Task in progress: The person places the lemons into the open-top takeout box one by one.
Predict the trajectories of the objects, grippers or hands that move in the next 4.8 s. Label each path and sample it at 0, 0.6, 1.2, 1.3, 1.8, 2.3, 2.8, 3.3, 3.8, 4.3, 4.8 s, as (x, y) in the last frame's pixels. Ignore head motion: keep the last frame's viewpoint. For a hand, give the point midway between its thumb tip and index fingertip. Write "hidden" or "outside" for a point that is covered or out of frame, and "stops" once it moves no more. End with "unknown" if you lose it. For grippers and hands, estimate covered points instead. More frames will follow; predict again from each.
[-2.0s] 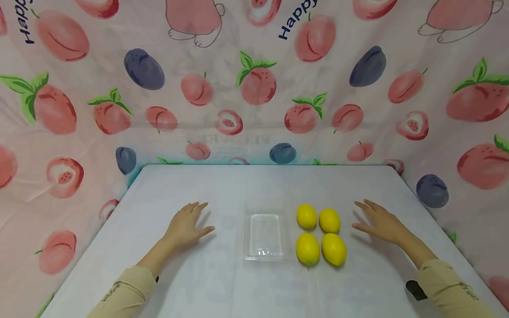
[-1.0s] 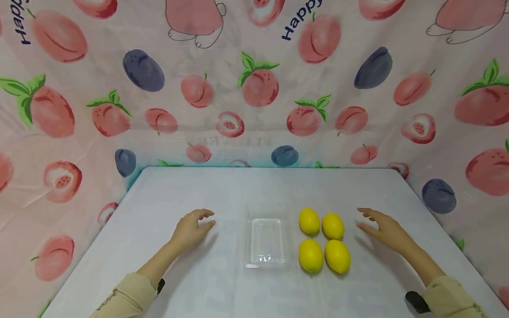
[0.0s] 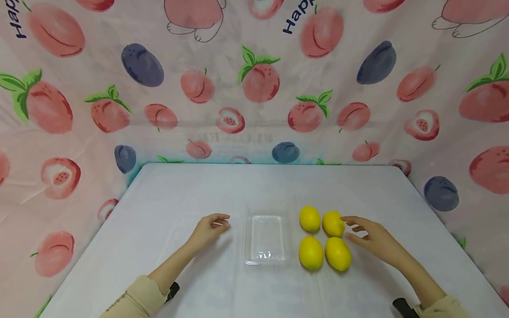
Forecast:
yellow lemon: (337, 254) (337, 254) (337, 253) (337, 254) (337, 256) (339, 245) (329, 235) (317, 230) (299, 222) (281, 221) (270, 218)
left hand: (231, 221) (239, 232) (246, 237) (246, 238) (247, 239) stops
right hand: (343, 226) (334, 241) (332, 245) (332, 246) (330, 247) (332, 237) (323, 228) (312, 222) (295, 214) (277, 213) (264, 212)

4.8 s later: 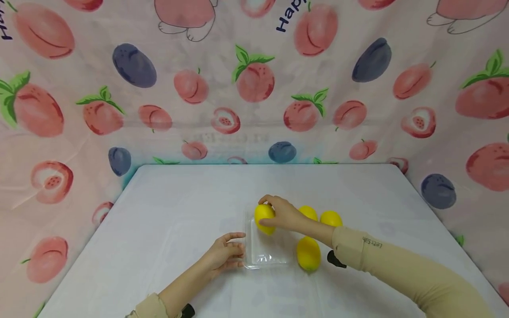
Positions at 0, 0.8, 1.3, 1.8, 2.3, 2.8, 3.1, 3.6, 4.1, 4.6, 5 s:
right hand: (260, 213) (253, 215) (254, 215) (256, 215) (262, 214) (270, 219) (278, 218) (290, 223) (299, 236) (303, 249) (302, 252)

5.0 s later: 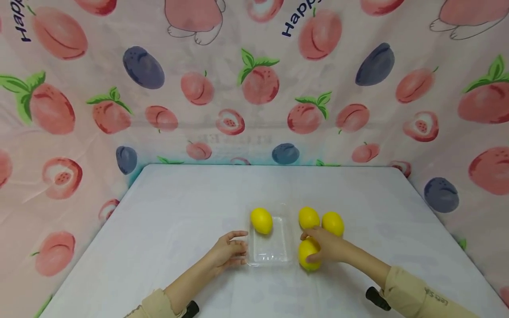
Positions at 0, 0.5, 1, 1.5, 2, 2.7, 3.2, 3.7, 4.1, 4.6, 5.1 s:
yellow lemon: (309, 254) (309, 254) (310, 255) (312, 250) (307, 233) (290, 221) (283, 216) (278, 215) (277, 217) (278, 221) (278, 221)
right hand: (304, 252) (304, 250) (305, 252) (308, 245) (303, 229) (287, 217) (279, 212) (275, 212) (275, 212) (275, 219) (274, 218)

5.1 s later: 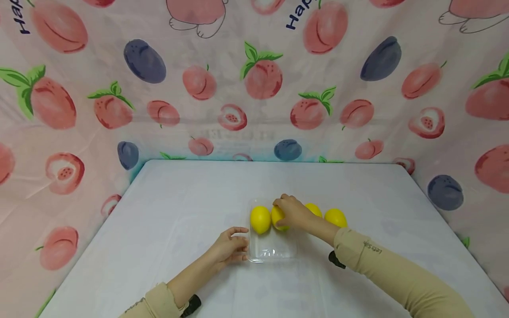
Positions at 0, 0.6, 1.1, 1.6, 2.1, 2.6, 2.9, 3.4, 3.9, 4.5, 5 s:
yellow lemon: (313, 211) (313, 211) (313, 211) (313, 211) (311, 216) (309, 214) (309, 214) (312, 213) (310, 210) (307, 205) (298, 208)
right hand: (276, 215) (283, 207) (298, 201) (303, 205) (301, 211) (302, 211) (302, 211) (303, 206) (302, 201) (301, 197) (292, 201)

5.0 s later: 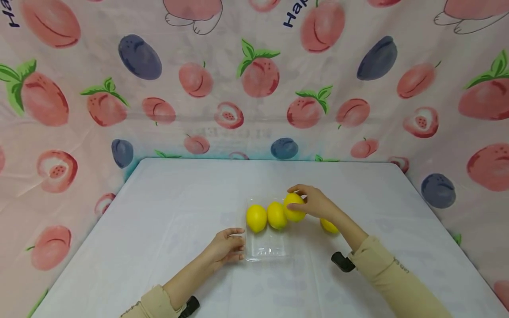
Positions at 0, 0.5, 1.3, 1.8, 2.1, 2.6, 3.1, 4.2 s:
yellow lemon: (295, 208) (279, 221) (265, 239) (262, 242) stops
right hand: (288, 200) (273, 213) (259, 229) (256, 237) (257, 237) (261, 233) (275, 219) (322, 202)

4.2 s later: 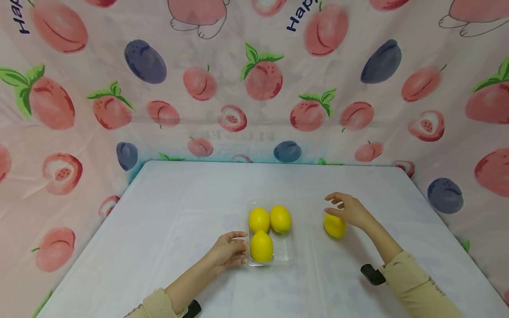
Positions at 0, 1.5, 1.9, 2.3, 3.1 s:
yellow lemon: (335, 224) (324, 221) (318, 221) (309, 223) (288, 239)
right hand: (325, 206) (319, 214) (314, 214) (306, 215) (284, 232)

